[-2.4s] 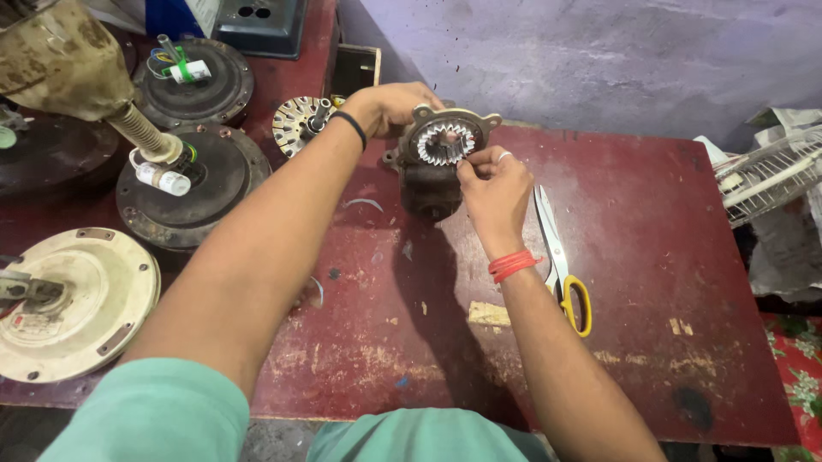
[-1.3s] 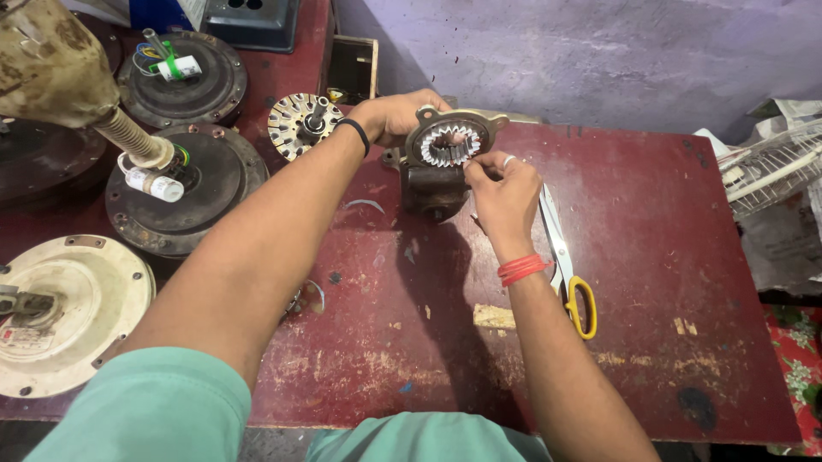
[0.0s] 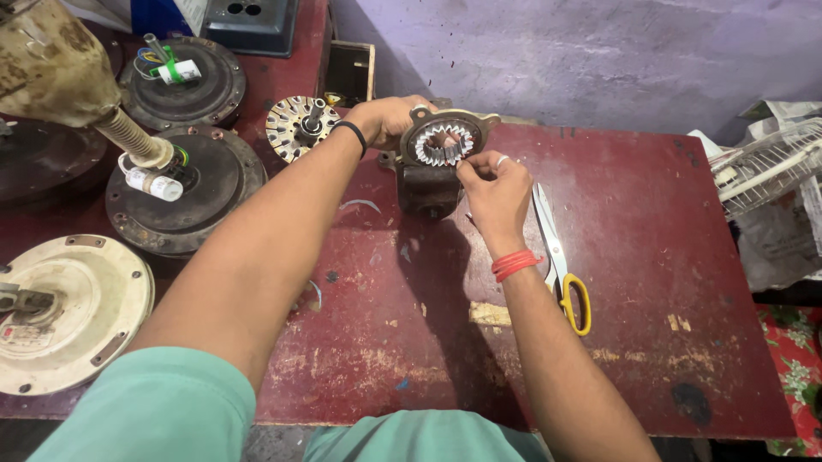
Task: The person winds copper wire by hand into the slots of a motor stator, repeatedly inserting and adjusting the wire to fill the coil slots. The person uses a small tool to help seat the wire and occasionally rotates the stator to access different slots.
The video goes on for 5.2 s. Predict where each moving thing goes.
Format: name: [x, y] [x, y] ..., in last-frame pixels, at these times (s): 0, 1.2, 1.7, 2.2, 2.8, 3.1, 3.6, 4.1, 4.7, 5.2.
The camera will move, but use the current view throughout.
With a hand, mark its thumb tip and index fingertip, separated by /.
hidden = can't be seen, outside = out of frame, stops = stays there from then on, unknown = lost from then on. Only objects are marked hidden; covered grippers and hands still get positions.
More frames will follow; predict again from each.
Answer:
thin copper wire: [457, 163] [451, 167] [456, 190] [454, 200] [450, 216] [448, 227] hidden hidden hidden [492, 315]
left hand: [448, 140]/[448, 137] [447, 166]/[441, 140] [459, 164]/[441, 145] [459, 164]/[440, 145] [457, 167]/[438, 146] [413, 174]/[405, 130] [426, 262]/[469, 243] [407, 361]/[435, 330] [464, 401]/[482, 387] [501, 347]/[513, 355]
right hand: [464, 164]/[466, 165] [456, 167]/[481, 160] [459, 200]/[470, 194] [473, 360]/[472, 357] [554, 302]/[581, 304] [508, 241]/[515, 225] [451, 326]/[436, 341] [470, 384]/[466, 405] [469, 461]/[450, 451] [500, 271]/[489, 261]

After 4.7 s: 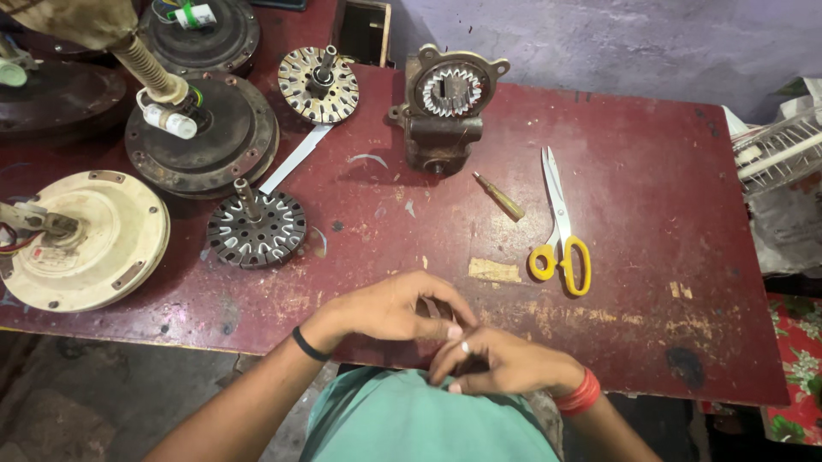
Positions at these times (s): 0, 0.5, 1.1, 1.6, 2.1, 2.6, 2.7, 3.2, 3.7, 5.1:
thin copper wire: hidden [489, 263] [450, 269] [472, 380] [455, 178] [444, 215] [448, 212] [439, 217] [461, 124] [465, 176]
left hand: [453, 337]/[472, 325] [495, 293]/[507, 303] [440, 178]/[450, 196] [504, 314]/[499, 333] [505, 334]/[498, 335] [430, 116]/[416, 65] [453, 117]/[447, 77] [455, 120]/[462, 92] stops
right hand: [454, 395]/[437, 386] [500, 218]/[491, 209] [473, 304]/[463, 324] [562, 113]/[540, 141] [449, 121]/[461, 137] [467, 118]/[465, 135] [469, 117]/[467, 133] [473, 118]/[469, 133] [471, 120]/[486, 129] [474, 115]/[476, 89]

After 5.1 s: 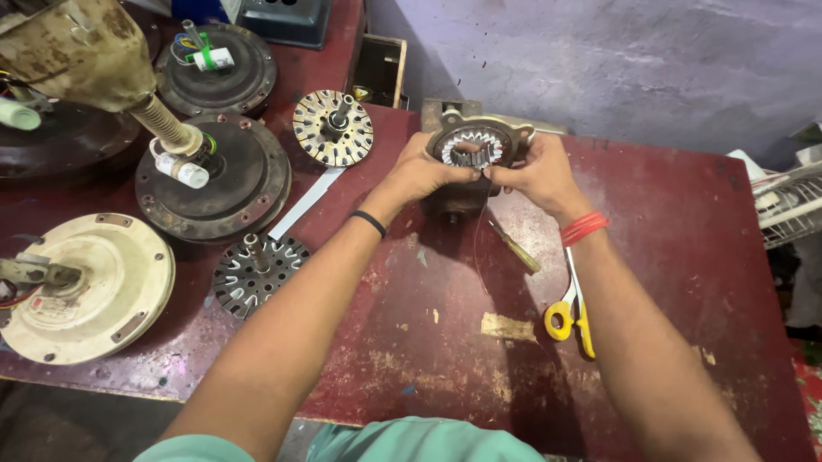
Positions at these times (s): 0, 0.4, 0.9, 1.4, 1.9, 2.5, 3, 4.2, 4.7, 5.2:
thin copper wire: [478, 231] [479, 219] [490, 190] [486, 196] [481, 202] [497, 211] [491, 157] [474, 162] [471, 165] [473, 169]
left hand: [473, 178]/[475, 153] [474, 175]/[474, 156] [471, 175]/[472, 154] [468, 176]/[469, 153] [440, 195]/[428, 162] [493, 214]/[494, 201] [399, 154]/[405, 144] [449, 108]/[453, 123] [438, 115]/[449, 127] [430, 116]/[429, 136]
right hand: [488, 172]/[490, 146] [487, 173]/[483, 141] [504, 198]/[505, 191] [499, 265]/[508, 253] [484, 210]/[492, 204] [512, 226]/[505, 221] [492, 161]/[501, 169] [472, 181]/[480, 170] stops

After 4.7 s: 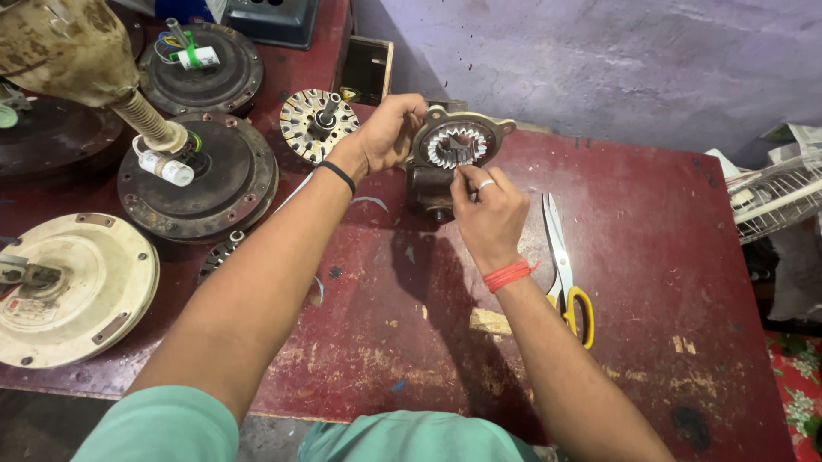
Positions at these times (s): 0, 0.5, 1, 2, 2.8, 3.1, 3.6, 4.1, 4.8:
thin copper wire: [457, 160] [459, 164] [461, 167] [478, 172] [483, 182] [480, 181] [465, 166] stops
left hand: [424, 112]/[435, 125] [416, 114]/[416, 134] [410, 156]/[436, 147] [460, 175]/[460, 148] [459, 175]/[464, 147] [458, 173]/[460, 148] [454, 169]/[458, 149] [464, 169]/[458, 138] [463, 164]/[460, 140]
right hand: [456, 173]/[462, 167] [461, 175]/[467, 169] [463, 176]/[468, 168] [484, 188]/[486, 183] [501, 204]/[500, 200] [489, 188]/[499, 182] [472, 171]/[477, 125] [472, 168]/[479, 130] [470, 162]/[479, 127]

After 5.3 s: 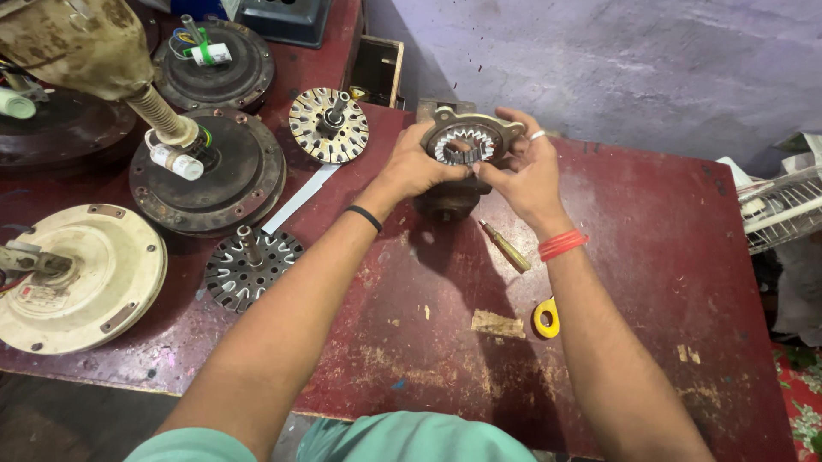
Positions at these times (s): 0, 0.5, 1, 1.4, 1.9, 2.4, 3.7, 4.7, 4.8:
thin copper wire: [474, 167] [473, 166] [475, 170] [487, 185] hidden hidden [477, 219] [490, 196] [484, 187]
left hand: [470, 172]/[463, 140] [466, 169]/[458, 128] [472, 170]/[464, 145] [472, 166]/[462, 142] [476, 171]/[464, 144] [464, 166]/[466, 148] [472, 178]/[463, 145] [486, 202]/[483, 190] [477, 190]/[472, 182]
right hand: [477, 166]/[498, 111] [478, 168]/[504, 130] [476, 169]/[498, 138] [497, 199]/[498, 190] [529, 388]/[521, 381] [472, 202]/[493, 186] [483, 245]/[485, 238] [493, 205]/[498, 195] [499, 181]/[497, 176]

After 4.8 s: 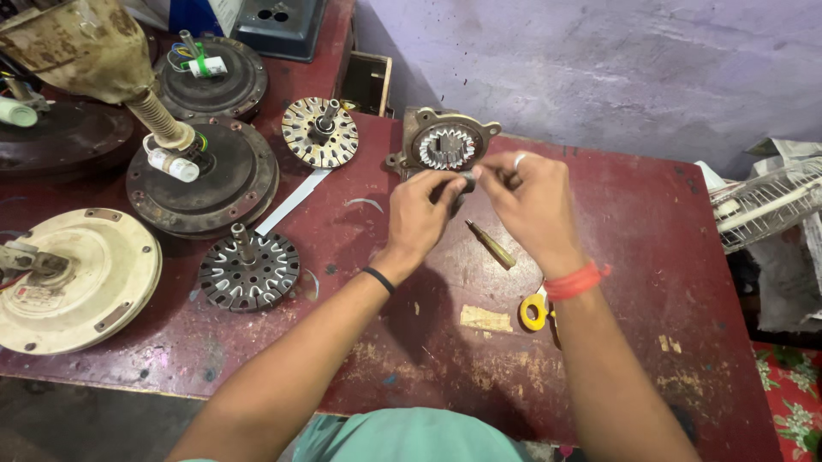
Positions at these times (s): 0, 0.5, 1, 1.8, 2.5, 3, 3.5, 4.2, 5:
thin copper wire: [469, 178] [458, 162] [463, 151] [449, 164] [451, 161] [450, 167] [458, 167] [461, 167] [468, 170]
left hand: [462, 183]/[458, 176] [438, 172]/[429, 174] [420, 83]/[433, 118] [433, 105]/[442, 125] [411, 126]/[426, 134] [419, 124]/[429, 137] [424, 123]/[441, 137] [419, 130]/[431, 139] [425, 159]/[427, 107]
right hand: [481, 171]/[480, 167] [462, 157]/[470, 160] [460, 158]/[466, 166] [451, 175]/[456, 175] [450, 176]/[454, 170] [450, 175]/[456, 175] [460, 168]/[467, 168] [465, 170]/[468, 172] [474, 173]/[478, 180]

